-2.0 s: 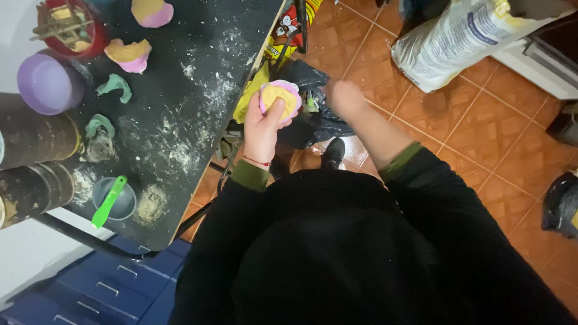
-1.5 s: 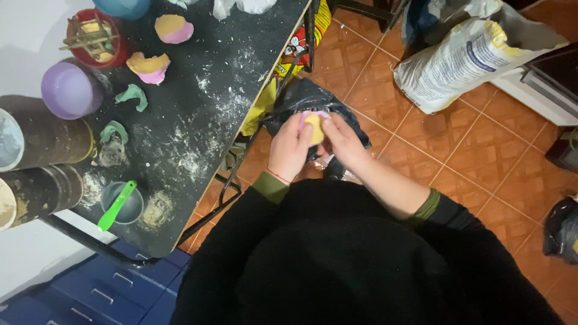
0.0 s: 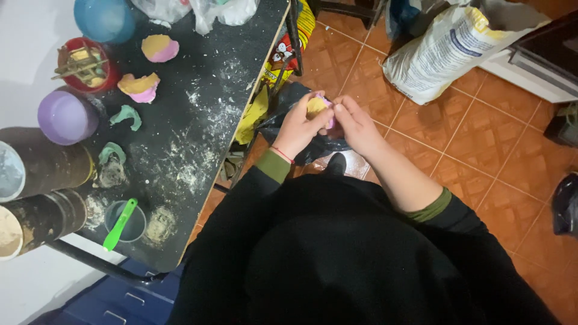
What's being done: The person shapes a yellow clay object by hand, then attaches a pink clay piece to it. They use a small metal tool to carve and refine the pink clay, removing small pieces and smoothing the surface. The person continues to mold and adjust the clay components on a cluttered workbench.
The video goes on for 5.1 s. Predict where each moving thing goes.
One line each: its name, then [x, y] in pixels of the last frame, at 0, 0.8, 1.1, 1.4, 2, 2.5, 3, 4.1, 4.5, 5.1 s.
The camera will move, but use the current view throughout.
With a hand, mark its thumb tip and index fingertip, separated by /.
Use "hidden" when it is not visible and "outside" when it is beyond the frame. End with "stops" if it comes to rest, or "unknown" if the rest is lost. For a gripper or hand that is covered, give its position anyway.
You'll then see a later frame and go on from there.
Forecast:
rounded yellow dental cast: [316, 107] [295, 126] [285, 104] [297, 109] [304, 114] [302, 112] [283, 133] outside outside outside
broad pink dental mold: [329, 116] [297, 135] [318, 119] [344, 123] [318, 165] [290, 202] [316, 143] [161, 129] stops
bin with black trash bag: [294, 113] [294, 113] [294, 113] [294, 113] [294, 113] [294, 113] [294, 113] [294, 113] [309, 139] [321, 159]
left hand: [330, 112]/[324, 94] [300, 125]/[305, 105] [265, 99]/[291, 81] [279, 101]/[296, 89] [293, 96]/[303, 96] [294, 118]/[290, 103] [279, 138]/[274, 121] [261, 313]/[233, 317] outside outside
right hand: [338, 106]/[331, 110] [329, 104]/[324, 108] [354, 92]/[348, 94] [373, 89]/[361, 85] [326, 105]/[332, 127] [323, 109]/[319, 100] [331, 99]/[330, 109] [236, 157]/[237, 154] [282, 192]/[280, 189] [329, 187]/[318, 185]

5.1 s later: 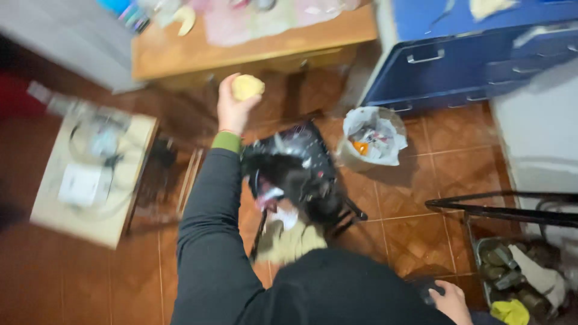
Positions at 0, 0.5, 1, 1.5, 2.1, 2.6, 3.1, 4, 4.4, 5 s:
rounded yellow dental cast: [247, 87] [230, 61] hidden hidden [262, 62] stops
wooden desk drawer: [303, 62] [303, 62] [303, 62] [303, 62] [303, 62] [234, 122] [244, 122] [297, 119] [291, 121] [259, 124]
left hand: [257, 98]/[237, 75] [234, 73]/[204, 63] unknown
right hand: [431, 288]/[438, 280] outside outside outside [521, 262]/[524, 248] [414, 218]/[413, 206] [341, 181]/[336, 171] [282, 141]/[283, 140] [275, 146]/[278, 140] [395, 184]/[388, 181]

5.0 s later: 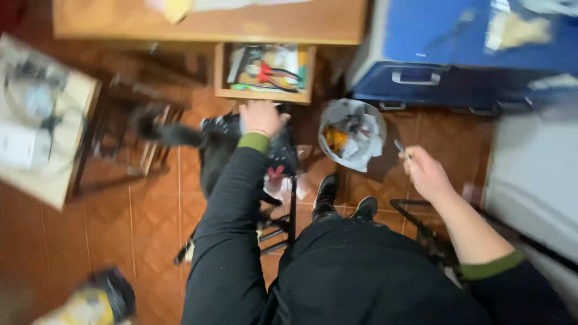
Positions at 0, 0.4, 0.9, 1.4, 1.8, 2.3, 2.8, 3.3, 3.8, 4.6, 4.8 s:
thin metal carving tool: [402, 150] [570, 300] outside outside stops
left hand: [287, 117]/[268, 105] [330, 101]/[309, 106] [543, 270]/[562, 256] outside outside outside outside outside outside outside outside
right hand: [411, 162]/[404, 158] [559, 314]/outside outside outside outside outside outside outside outside outside outside

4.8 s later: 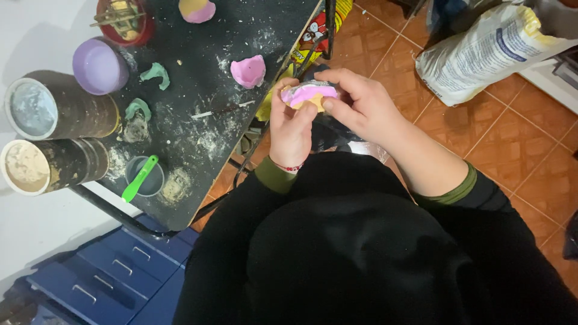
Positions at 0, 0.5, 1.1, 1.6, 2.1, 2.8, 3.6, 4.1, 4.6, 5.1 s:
horseshoe-shaped yellow dental cast: [312, 102] [309, 87] [316, 95] [317, 96] [312, 96] [303, 103] [312, 105] [311, 100] [308, 103] [303, 110]
horseshoe-shaped pink dental mold: [308, 92] [307, 74] [315, 81] [315, 81] [309, 81] [309, 92] [325, 100] [319, 91] [315, 94] [302, 99]
left hand: [312, 108]/[295, 80] [298, 88]/[291, 68] [301, 91]/[301, 71] [303, 93]/[300, 76] [291, 89]/[293, 67] [323, 113]/[296, 69] [333, 117]/[309, 81] [331, 115]/[312, 74] [328, 110]/[313, 81] [315, 116]/[303, 89]
right hand: [324, 105]/[321, 78] [349, 79]/[339, 64] [322, 117]/[331, 70] [334, 96]/[332, 75] [344, 95]/[341, 69] [320, 98]/[319, 86] [337, 70]/[345, 68] [334, 97]/[329, 86] [324, 93]/[317, 86] [309, 100]/[307, 92]

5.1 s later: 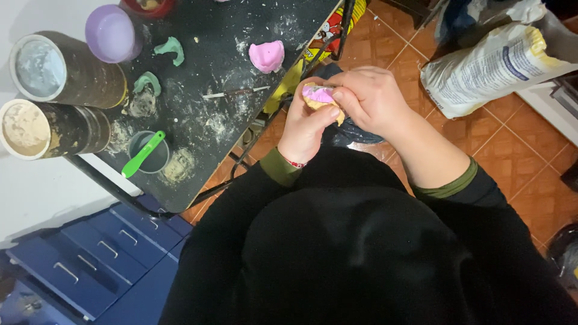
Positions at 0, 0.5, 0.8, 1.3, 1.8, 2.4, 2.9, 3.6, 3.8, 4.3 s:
horseshoe-shaped yellow dental cast: [321, 105] [320, 107] [311, 132] [230, 129] [163, 137] [137, 147] [178, 121] [284, 105] [302, 109] [308, 112]
horseshoe-shaped pink dental mold: [320, 94] [316, 96] [364, 46] [302, 33] [228, 60] [209, 67] stops
left hand: [334, 111]/[325, 82] [327, 113]/[319, 86] [320, 134]/[311, 103] [245, 144]/[224, 95] [183, 147]/[149, 115] [107, 152]/[115, 115] [142, 120]/[160, 91] [287, 131]/[282, 70] [298, 138]/[307, 74] [308, 146]/[322, 78]
right hand: [333, 93]/[332, 85] [325, 92]/[321, 87] [362, 36]/[356, 49] outside/[296, 23] [208, 26]/[213, 52] [192, 55]/[201, 66] [202, 107]/[203, 112] [297, 110]/[302, 125] [314, 120]/[310, 130] [323, 116]/[318, 125]

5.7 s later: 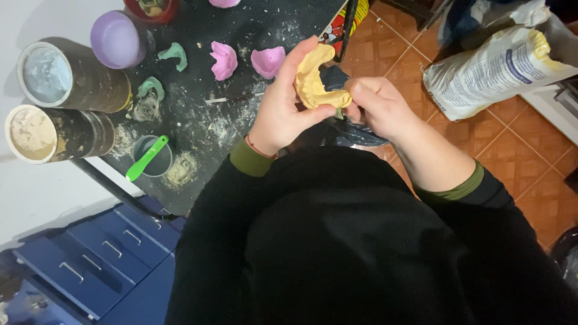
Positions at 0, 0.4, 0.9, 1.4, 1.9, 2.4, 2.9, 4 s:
horseshoe-shaped yellow dental cast: [313, 85] [310, 74] [304, 84] [200, 141] [167, 156] [138, 134] stops
horseshoe-shaped pink dental mold: [223, 60] [223, 60] [223, 60] [223, 60] [220, 68] [189, 97] [163, 107] [194, 82]
thin metal carving tool: [237, 97] [237, 97] [237, 97] [237, 97] [237, 97] [237, 97] [221, 88] [237, 69]
left hand: [333, 114]/[315, 44] [332, 104]/[300, 38] [328, 107]/[288, 49] [244, 142]/[204, 126] [216, 157]/[173, 151] [172, 93]/[173, 78] [139, 99]/[150, 90] [183, 72]/[189, 69]
right hand: [358, 83]/[352, 109] [360, 83]/[356, 98] [347, 88]/[337, 67] [276, 92]/[268, 81] [207, 54]/[218, 53] [176, 73]/[174, 70] [233, 91]/[227, 81] [212, 75]/[220, 71]

